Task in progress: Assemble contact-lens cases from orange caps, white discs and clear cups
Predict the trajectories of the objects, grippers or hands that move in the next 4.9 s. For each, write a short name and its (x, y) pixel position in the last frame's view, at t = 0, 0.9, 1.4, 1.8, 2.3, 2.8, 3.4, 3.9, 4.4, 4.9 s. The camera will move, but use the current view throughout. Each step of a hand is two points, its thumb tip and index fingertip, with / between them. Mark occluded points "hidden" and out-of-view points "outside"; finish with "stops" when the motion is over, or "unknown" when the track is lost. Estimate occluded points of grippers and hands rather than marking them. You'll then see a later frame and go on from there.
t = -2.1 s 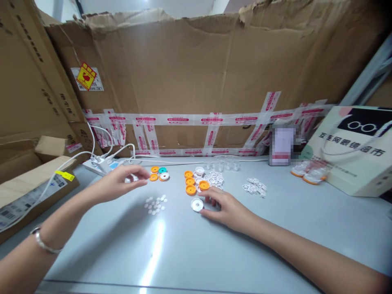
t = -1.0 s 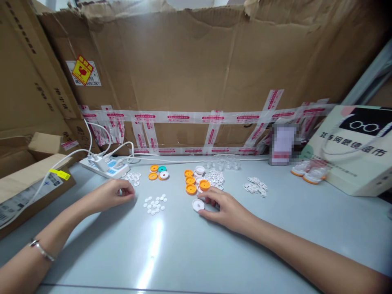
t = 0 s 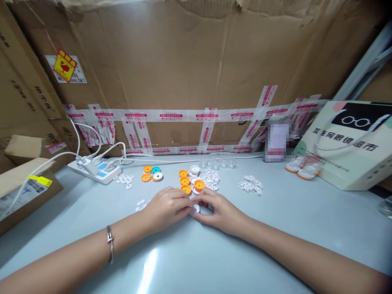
small white disc: hidden hidden hidden hidden hidden hidden (143, 203) (164, 201) (186, 200) (187, 202)
left hand: (191, 207)/(193, 208) (187, 207)/(191, 205) (186, 207)/(191, 204) (186, 206)/(191, 206) (187, 208)/(191, 208) (184, 209)/(191, 206) (142, 202)/(143, 203) (138, 195)/(142, 200) (185, 206)/(189, 210) (185, 208)/(189, 212)

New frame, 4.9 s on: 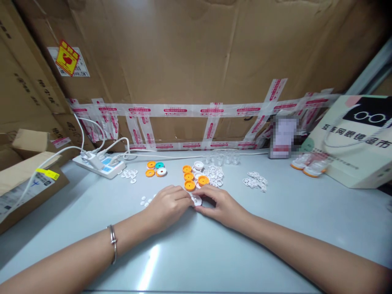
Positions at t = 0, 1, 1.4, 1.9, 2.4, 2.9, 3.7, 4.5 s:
small white disc: hidden hidden hidden (144, 198) (147, 197) (163, 199) (192, 202) hidden
left hand: (190, 202)/(193, 206) (182, 207)/(193, 202) (183, 206)/(194, 201) (140, 198)/(143, 195) (146, 196)/(146, 197) (149, 188)/(153, 192) (190, 207)/(196, 206) (189, 206)/(194, 207)
right hand: (196, 207)/(191, 197) (196, 208)/(191, 198) (196, 209)/(192, 198) (196, 211)/(194, 199) (200, 202)/(197, 198) (204, 195)/(199, 192) (205, 197)/(201, 200) (204, 203)/(198, 206)

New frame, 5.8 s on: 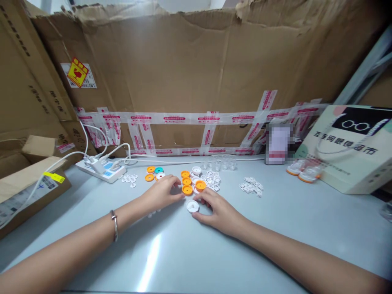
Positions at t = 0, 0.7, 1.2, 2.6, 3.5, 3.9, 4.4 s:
white round base: (193, 207) (197, 202) (202, 196) (204, 198) (203, 200) stops
orange cap: (187, 190) (183, 187) (193, 191) (197, 196) (198, 198) stops
left hand: (184, 195)/(181, 187) (185, 191)/(183, 179) (192, 196)/(197, 185) (194, 201)/(202, 189) (195, 202)/(201, 195) stops
right hand: (195, 214)/(193, 205) (196, 210)/(198, 197) (201, 204)/(198, 189) (200, 205)/(200, 195) (201, 208)/(198, 198) (200, 207)/(197, 194) (199, 210)/(199, 199)

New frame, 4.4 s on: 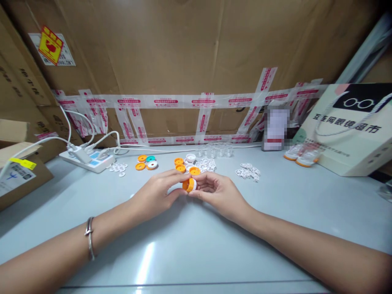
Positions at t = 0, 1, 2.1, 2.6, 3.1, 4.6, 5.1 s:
white round base: (194, 185) (188, 198) (182, 206) stops
orange cap: (188, 185) (183, 196) stops
white lens holder frame: hidden hidden (241, 165) (183, 167) (174, 158) (187, 177) (185, 173)
white perforated lens basket: hidden hidden hidden hidden hidden (209, 165) (203, 154)
left hand: (183, 189)/(193, 180) (185, 203)/(195, 199) (184, 190)/(188, 182) (184, 174)/(186, 167) (172, 161)/(176, 166) (182, 178)/(184, 185) (178, 174)/(181, 180)
right hand: (190, 194)/(190, 184) (186, 198)/(187, 196) (240, 162)/(245, 166) (184, 163)/(190, 170) (204, 159)/(206, 161) (212, 165)/(208, 167) (199, 158)/(200, 152)

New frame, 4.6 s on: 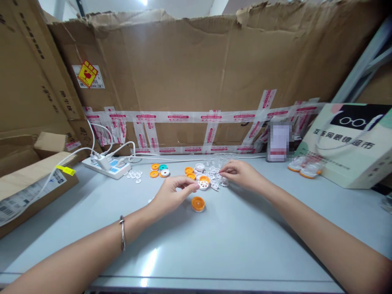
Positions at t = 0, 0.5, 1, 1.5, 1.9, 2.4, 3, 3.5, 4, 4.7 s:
white lens holder frame: (203, 185) (202, 181) (203, 187) (203, 188) (203, 187) (203, 187) (203, 182) (198, 174) (200, 177) (201, 181)
white perforated lens basket: (219, 174) (217, 165) (204, 184) (204, 186) hidden hidden hidden hidden hidden hidden
white perforated lens basket: hidden hidden hidden hidden hidden hidden hidden hidden (223, 184) (214, 172)
left hand: (199, 185)/(200, 192) (197, 182)/(199, 187) (200, 188)/(201, 193) (199, 188)/(201, 196) (197, 185)/(200, 193) (199, 186)/(201, 194) (199, 189)/(203, 179) (191, 178)/(192, 177) (192, 179)/(193, 178) (194, 181)/(196, 180)
right hand: (222, 174)/(218, 176) (214, 169)/(213, 164) (208, 191)/(205, 184) (209, 194)/(206, 188) (213, 191)/(203, 189) (212, 193)/(202, 189) (207, 185)/(202, 178) (227, 161)/(229, 161) (226, 185)/(226, 185) (216, 170)/(212, 168)

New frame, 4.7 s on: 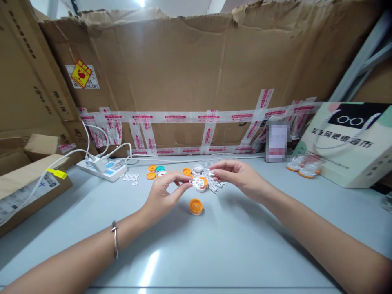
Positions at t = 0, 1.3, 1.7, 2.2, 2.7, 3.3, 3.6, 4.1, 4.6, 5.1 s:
white round base: (196, 212) (196, 212) (196, 212) (196, 212) (196, 212) (194, 201) (194, 199) hidden hidden hidden
orange cap: (195, 207) (195, 207) (195, 207) (195, 207) (195, 207) (194, 195) (194, 193) (194, 194) stops
white lens holder frame: (198, 183) (199, 184) (198, 185) (198, 186) (199, 186) (204, 178) (199, 180) (197, 185) (193, 187) (194, 189)
white perforated lens basket: (211, 173) (200, 180) (200, 183) hidden hidden hidden hidden hidden hidden hidden
left hand: (191, 183)/(193, 182) (194, 187)/(196, 186) (192, 186)/(194, 187) (191, 186)/(192, 188) (195, 185)/(193, 186) (199, 203)/(195, 193) (198, 200)/(194, 190) stops
right hand: (213, 171)/(209, 169) (208, 188)/(201, 178) (202, 190)/(195, 181) (203, 193)/(196, 186) (205, 191)/(197, 188) (207, 180)/(203, 183) (202, 184)/(197, 182) (199, 185)/(191, 182) (195, 191)/(192, 191) (195, 192)/(195, 194)

